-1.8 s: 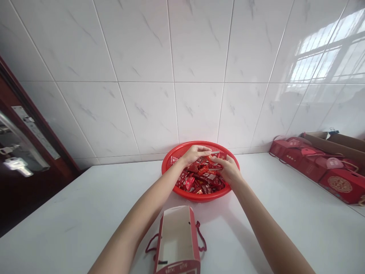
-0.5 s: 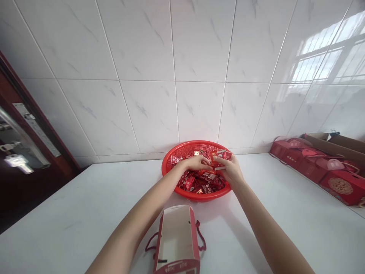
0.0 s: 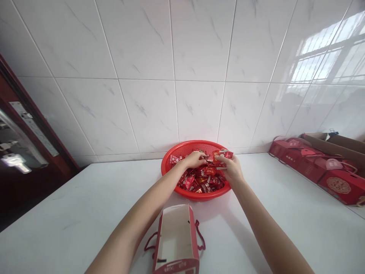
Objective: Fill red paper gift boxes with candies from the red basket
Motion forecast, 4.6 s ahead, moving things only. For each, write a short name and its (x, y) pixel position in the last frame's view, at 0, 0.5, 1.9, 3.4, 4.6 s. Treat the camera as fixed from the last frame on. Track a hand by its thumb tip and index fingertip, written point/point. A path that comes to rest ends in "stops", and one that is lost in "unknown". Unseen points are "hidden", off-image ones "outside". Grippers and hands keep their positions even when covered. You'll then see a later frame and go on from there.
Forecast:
long red and white candy packet: (205, 158) (204, 151) (206, 139) stops
left hand: (208, 163)/(207, 162) (209, 146)/(205, 150) (214, 154)/(212, 150) (215, 158)/(213, 150) (215, 157)/(212, 151)

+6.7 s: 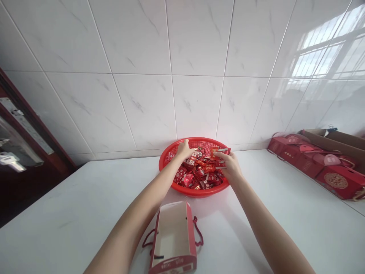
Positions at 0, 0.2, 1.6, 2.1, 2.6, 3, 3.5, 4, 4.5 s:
right hand: (213, 152)/(217, 150) (212, 152)/(216, 150) (216, 144)/(213, 149) (219, 144)/(215, 150) (218, 149)/(221, 151) (209, 151)/(213, 149) (208, 155)/(213, 150) (213, 152)/(218, 149) (212, 152)/(218, 149)

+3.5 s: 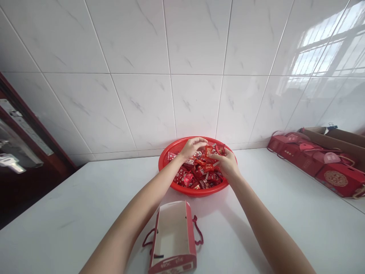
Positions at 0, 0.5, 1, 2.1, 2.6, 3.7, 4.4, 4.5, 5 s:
handful of red wrapped candies: (215, 155) (218, 154) (218, 154) (222, 152) (221, 152) (215, 152) (215, 154) (215, 154) (205, 166)
left hand: (206, 144)/(206, 146) (200, 161)/(205, 163) (203, 162)/(208, 163) (200, 170)/(201, 168) (213, 165)/(210, 165) (196, 150)/(196, 146) (192, 145)/(190, 146) (193, 147)/(190, 148) (192, 160)/(192, 158)
right hand: (208, 155)/(213, 149) (212, 151)/(217, 148) (211, 151)/(217, 149) (214, 150)/(220, 147) (215, 149)/(220, 148) (208, 153)/(212, 148) (208, 154)/(212, 149) (208, 154)/(212, 149) (205, 175)/(202, 160)

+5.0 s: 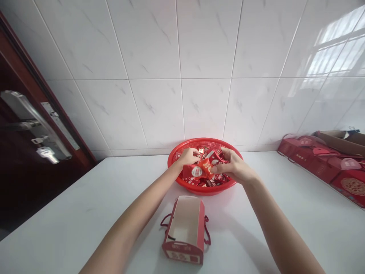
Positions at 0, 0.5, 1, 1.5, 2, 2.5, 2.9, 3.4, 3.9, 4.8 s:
red paper gift box with cord handles: (185, 230) (185, 230) (185, 230) (181, 246) (180, 244) (177, 246) (177, 244) stops
handful of red wrapped candies: (212, 164) (202, 203) (197, 205) (184, 208) (189, 215) (183, 220) (181, 210) (178, 211) (181, 218) (176, 235)
left hand: (200, 160)/(199, 158) (203, 158)/(207, 157) (168, 188)/(186, 193) (182, 228)/(187, 203) (173, 256)/(179, 205) (173, 261)/(179, 204) (174, 258)/(172, 197) (174, 258)/(167, 194) (174, 258)/(167, 195) (174, 261)/(167, 196)
right hand: (212, 173)/(209, 158) (206, 220)/(208, 206) (195, 215)/(206, 202) (182, 219)/(177, 211) (192, 226)/(190, 220) (186, 225)/(182, 223) (182, 215)/(185, 210) (175, 211)/(189, 208) (179, 221)/(186, 213) (185, 215)/(174, 221)

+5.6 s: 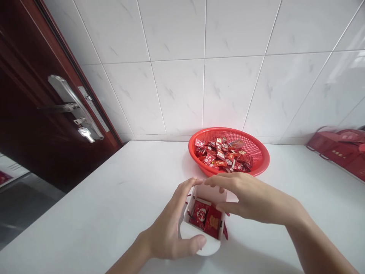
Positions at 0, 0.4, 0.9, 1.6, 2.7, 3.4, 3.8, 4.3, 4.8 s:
red paper gift box with cord handles: (205, 218) (203, 209) (203, 207) (203, 209) (204, 208) (203, 204) (202, 207) (193, 196) (193, 196)
left hand: (205, 238)/(196, 179) (197, 213)/(188, 173) (200, 216)/(198, 179) (201, 216)/(204, 185) (202, 207)/(205, 189) (199, 199)/(203, 190) (202, 203)/(202, 196) (192, 190)/(190, 182) (192, 192)/(190, 183)
right hand: (219, 200)/(206, 197) (215, 196)/(205, 180) (209, 196)/(202, 184) (206, 200)/(213, 187) (215, 198)/(218, 193) (217, 198)/(221, 205) (221, 198)/(217, 198) (213, 200)/(199, 175) (212, 195)/(199, 179)

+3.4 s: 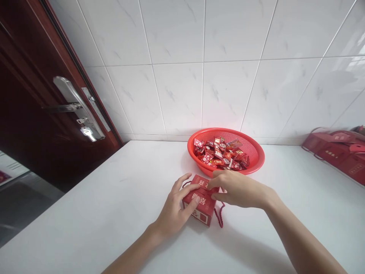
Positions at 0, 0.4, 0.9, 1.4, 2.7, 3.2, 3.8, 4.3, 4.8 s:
red paper gift box with cord handles: (201, 200) (200, 203) (191, 193) (191, 193) (223, 191) (262, 188) (276, 178) (283, 176) (299, 191)
left hand: (197, 195)/(201, 187) (199, 199)/(199, 193) (190, 187)/(189, 180) (190, 189)/(188, 180) (245, 151)/(246, 140) (320, 129)/(299, 129) (284, 174)/(266, 141) (286, 186)/(272, 154) (307, 199)/(286, 168)
right hand: (213, 194)/(217, 201) (218, 194)/(214, 194) (210, 196)/(197, 173) (209, 191)/(197, 177) (241, 155)/(231, 142) (277, 151)/(258, 130) (282, 137)/(284, 128) (284, 157)/(277, 143) (311, 157)/(301, 152)

